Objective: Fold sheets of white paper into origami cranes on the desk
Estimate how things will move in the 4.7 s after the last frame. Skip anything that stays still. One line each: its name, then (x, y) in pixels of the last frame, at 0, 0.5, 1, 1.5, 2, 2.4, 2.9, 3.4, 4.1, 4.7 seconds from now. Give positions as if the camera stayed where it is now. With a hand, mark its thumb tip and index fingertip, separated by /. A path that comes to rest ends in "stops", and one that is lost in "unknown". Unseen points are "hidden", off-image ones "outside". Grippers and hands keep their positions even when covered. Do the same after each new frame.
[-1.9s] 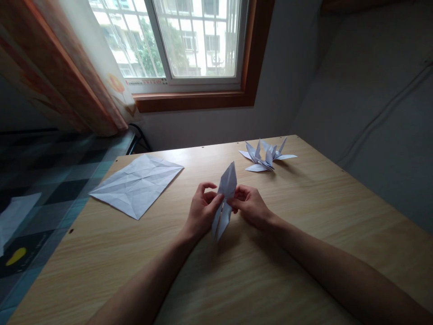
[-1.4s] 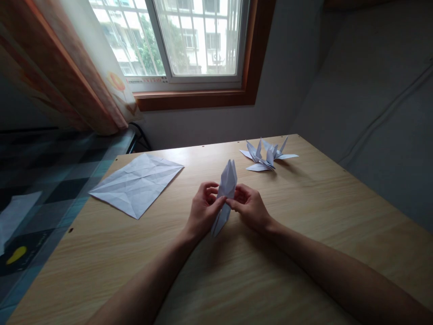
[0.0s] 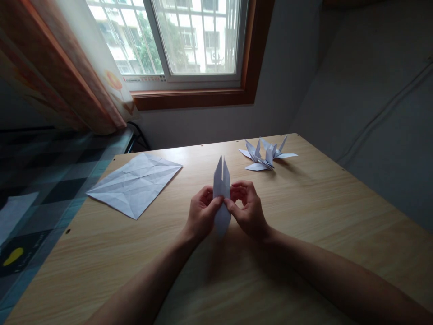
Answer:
left hand: (225, 198)/(221, 196) (223, 195)/(218, 197) (216, 189)/(209, 191) (216, 191)/(216, 184) (219, 194)/(227, 190) (231, 200)/(232, 199) (223, 194)/(208, 184) (219, 193)/(220, 195) (220, 193)/(222, 197) (224, 194)/(226, 197)
right hand: (226, 201)/(233, 188) (219, 204)/(223, 197) (216, 214)/(218, 197) (228, 202)/(223, 188) (227, 200)/(226, 199) (227, 197)/(231, 192) (227, 199)/(229, 189) (220, 211)/(219, 203) (224, 204)/(221, 205) (226, 197)/(228, 186)

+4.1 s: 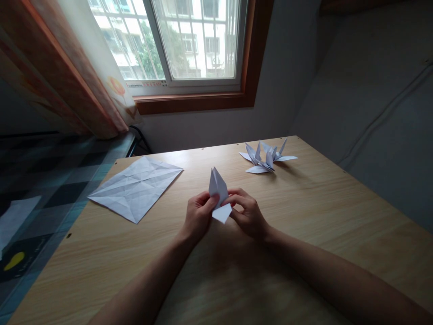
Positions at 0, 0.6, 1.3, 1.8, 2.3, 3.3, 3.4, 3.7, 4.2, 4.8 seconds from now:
white origami paper crane: (219, 195) (221, 190) (230, 190) (219, 193) (219, 192) (218, 191) (218, 191) (219, 191) (222, 190) (218, 203)
left hand: (220, 197)/(222, 200) (224, 197)/(226, 201) (224, 197)/(218, 199) (233, 207)/(225, 202) (232, 205)/(228, 198) (231, 203)/(227, 201) (231, 203)/(227, 201) (231, 204)/(227, 196) (223, 198)/(213, 193) (222, 196)/(220, 194)
right hand: (225, 207)/(222, 209) (227, 200)/(228, 189) (228, 196)/(233, 200) (221, 211)/(222, 200) (221, 210)/(225, 199) (221, 210)/(225, 200) (221, 211)/(225, 200) (220, 212)/(227, 201) (225, 202)/(232, 194) (226, 208)/(229, 200)

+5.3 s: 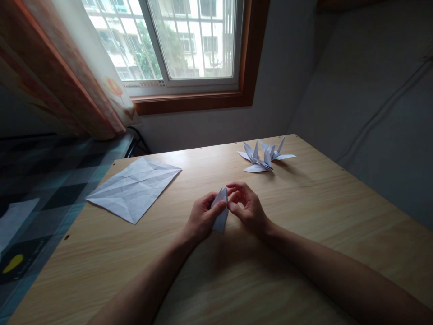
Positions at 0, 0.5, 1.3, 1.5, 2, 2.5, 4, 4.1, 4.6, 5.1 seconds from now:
left hand: (227, 202)/(227, 202) (222, 197)/(225, 206) (227, 199)/(224, 207) stops
right hand: (228, 204)/(228, 188) (228, 204)/(227, 190) (229, 203)/(228, 196) (229, 204)/(230, 194) (228, 204)/(231, 190) (229, 200)/(231, 193) (229, 206)/(228, 202) stops

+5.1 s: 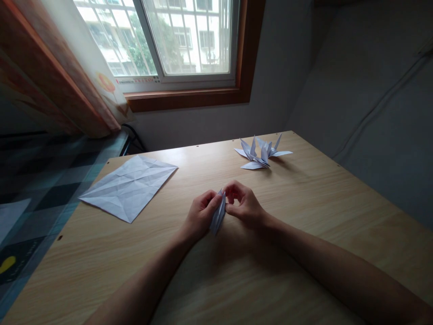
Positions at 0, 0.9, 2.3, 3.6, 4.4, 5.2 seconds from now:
white origami paper crane: (219, 213) (218, 212) (222, 198) (223, 190) (226, 176) (247, 161)
left hand: (223, 196)/(219, 207) (222, 196)/(218, 206) (230, 209)/(221, 212) (210, 191)/(211, 198) (197, 182)/(196, 188) (204, 188)/(202, 191)
right hand: (225, 206)/(224, 198) (226, 200)/(223, 202) (223, 200)/(227, 202) (235, 180)/(238, 185) (249, 164)/(254, 171) (257, 166)/(264, 162)

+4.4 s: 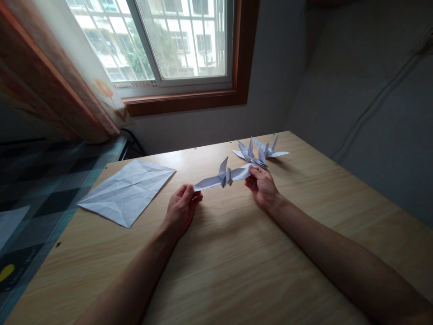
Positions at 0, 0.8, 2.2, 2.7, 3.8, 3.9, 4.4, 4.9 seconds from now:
white origami paper crane: (224, 178) (245, 162) (252, 166) stops
creased white paper sheet: (129, 191) (129, 191) (220, 226) (219, 228) (217, 230) (217, 230) (222, 235) (223, 216)
left hand: (195, 185)/(194, 191) (202, 190)/(201, 194) (189, 224)/(199, 231) (219, 227)/(216, 199) (195, 299)/(207, 232) (195, 294)/(207, 233) (188, 255)/(201, 230) (212, 221)/(208, 193)
right hand: (246, 165)/(252, 172) (255, 168)/(262, 163) (265, 165)/(268, 163) (212, 247)/(205, 196) (253, 265)/(239, 230) (255, 249)/(242, 234) (260, 233)/(252, 223) (241, 214)/(246, 180)

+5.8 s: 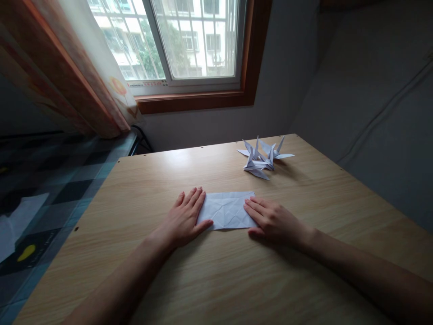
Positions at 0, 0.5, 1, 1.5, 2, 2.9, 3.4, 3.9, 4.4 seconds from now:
creased white paper sheet: (227, 210) (222, 210) (218, 203) (215, 204) (215, 202) (231, 214) (226, 207) (227, 206) (228, 204)
left hand: (211, 220)/(207, 194) (234, 233)/(230, 233) (221, 218)/(222, 216) (224, 223)/(232, 210) (227, 218)/(231, 214) (219, 211)/(226, 198) (226, 221)/(224, 197) (228, 222)/(236, 206) (230, 222)/(239, 208)
right hand: (248, 231)/(243, 209) (250, 233)/(247, 239) (250, 213)/(244, 207) (251, 223)/(236, 216) (270, 229)/(257, 217) (253, 223)/(243, 222) (239, 203)/(242, 205) (248, 206)/(239, 194) (267, 205)/(262, 186)

